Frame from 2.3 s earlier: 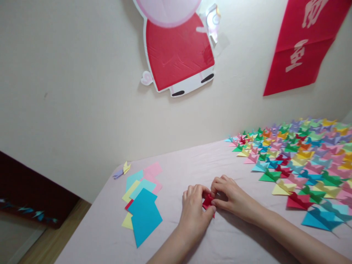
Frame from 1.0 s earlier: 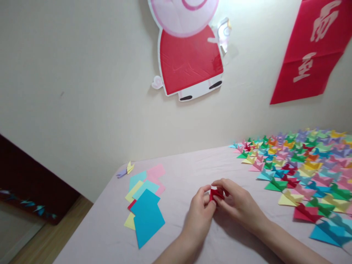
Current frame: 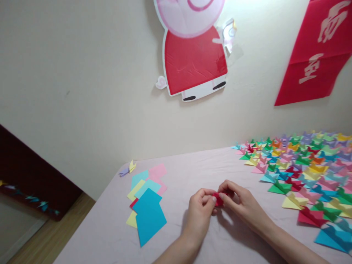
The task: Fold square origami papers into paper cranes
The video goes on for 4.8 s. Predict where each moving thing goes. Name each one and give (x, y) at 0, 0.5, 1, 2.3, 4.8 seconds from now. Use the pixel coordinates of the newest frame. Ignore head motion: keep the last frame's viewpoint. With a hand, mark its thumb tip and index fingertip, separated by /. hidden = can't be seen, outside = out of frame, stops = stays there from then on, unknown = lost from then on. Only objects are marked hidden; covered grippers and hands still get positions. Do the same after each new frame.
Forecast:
red origami paper crane: (218, 199) (217, 201) (216, 202) (217, 208) (215, 208)
left hand: (220, 196)/(218, 198) (217, 195)/(216, 198) (216, 195)/(216, 198) (233, 236)/(217, 206) (210, 243)/(210, 213)
right hand: (219, 192)/(221, 197) (219, 191)/(220, 199) (217, 193)/(219, 204) (227, 198)/(224, 200) (261, 243)/(243, 235)

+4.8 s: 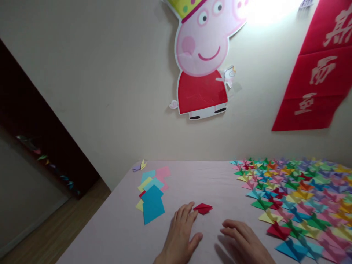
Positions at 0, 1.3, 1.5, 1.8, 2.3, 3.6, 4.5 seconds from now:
red origami paper crane: (203, 209) (202, 209) (201, 209) (201, 203) (201, 198) (202, 203) (200, 202)
left hand: (195, 233)/(198, 212) (201, 210)/(202, 211) (199, 208)/(200, 211) (196, 201)/(198, 206) (200, 202)/(200, 203) stops
right hand: (231, 239)/(219, 232) (207, 208)/(206, 212) (207, 205)/(207, 211) (208, 199)/(209, 204) (202, 198)/(202, 200) (204, 199)/(205, 205) (202, 200)/(203, 207)

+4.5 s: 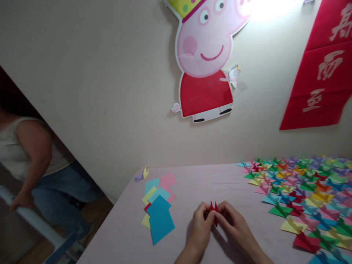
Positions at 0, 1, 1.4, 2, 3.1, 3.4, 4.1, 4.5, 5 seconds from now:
red origami paper crane: (214, 213) (217, 215) (217, 216) (219, 214) (217, 213) (219, 209) (222, 210) (224, 210) (221, 210)
left hand: (216, 212)/(215, 216) (215, 210)/(214, 214) (215, 209)/(213, 213) (214, 211)/(215, 218) (217, 211)/(217, 219) (220, 213)/(218, 222) (220, 218)/(218, 223) (217, 218)/(217, 209) (218, 213)/(218, 212)
right hand: (217, 211)/(219, 218) (217, 214)/(220, 222) (217, 214)/(221, 223) (217, 210)/(221, 219) (220, 208)/(220, 212) (222, 207)/(223, 214) (224, 206)/(226, 212) (224, 205)/(224, 206) (221, 208)/(221, 214)

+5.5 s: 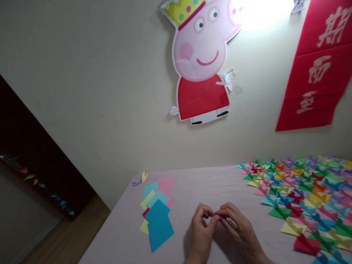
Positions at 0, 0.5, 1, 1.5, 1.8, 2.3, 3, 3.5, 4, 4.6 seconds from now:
right hand: (220, 216)/(217, 218) (221, 216)/(216, 217) (220, 216)/(217, 218) (220, 215)/(218, 219) (220, 213)/(219, 217) (219, 214)/(220, 219) (220, 210)/(218, 203) (220, 212)/(216, 213) (217, 215)/(217, 218) (218, 212)/(219, 205)

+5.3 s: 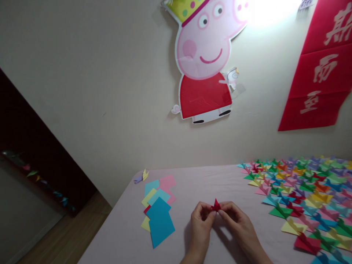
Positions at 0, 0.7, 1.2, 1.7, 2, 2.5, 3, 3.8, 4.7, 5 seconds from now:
red origami paper crane: (216, 208) (218, 210) (219, 212) (218, 215) (219, 218) (216, 213) (216, 212) (215, 215) (216, 206) (218, 211)
left hand: (216, 211)/(212, 212) (219, 213)/(218, 217) (219, 216)/(219, 221) (222, 219)/(220, 227) (223, 224)/(218, 230) (219, 218)/(217, 223) (219, 220)/(218, 222) (222, 216)/(218, 218) (217, 211)/(217, 206) (218, 217)/(217, 207)
right hand: (220, 211)/(221, 213) (216, 212)/(216, 208) (220, 210)/(223, 217) (220, 210)/(222, 218) (220, 210)/(224, 220) (219, 209)/(218, 210) (221, 208)/(221, 214) (221, 217)/(220, 219) (218, 213)/(216, 211) (220, 214)/(222, 219)

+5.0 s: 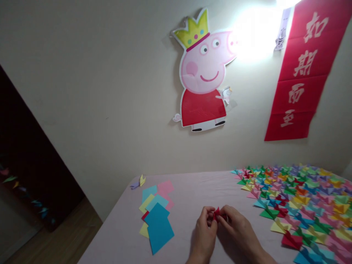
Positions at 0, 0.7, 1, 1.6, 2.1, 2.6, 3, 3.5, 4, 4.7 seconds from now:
red origami paper crane: (216, 214) (227, 170) (227, 172) stops
blue square origami paper: (160, 233) (160, 233) (160, 233) (160, 233) (160, 233) (160, 233) (159, 234) (162, 224) (229, 236) (232, 239)
left hand: (216, 220)/(215, 211) (211, 220)/(212, 213) (211, 222)/(213, 214) (211, 222)/(214, 215) (211, 224)/(217, 218) (160, 252)/(165, 227) (158, 247)/(161, 233) (165, 232)/(167, 236) (222, 253)/(228, 245) (224, 254)/(229, 248)
right hand: (217, 216)/(219, 221) (229, 167)/(231, 170) (230, 168)/(232, 171) (231, 163)/(234, 165) (220, 215)/(216, 216) (224, 232)/(218, 231) (226, 233)/(222, 233) (223, 234)/(218, 228) (246, 246)/(237, 248) (239, 240)/(242, 250)

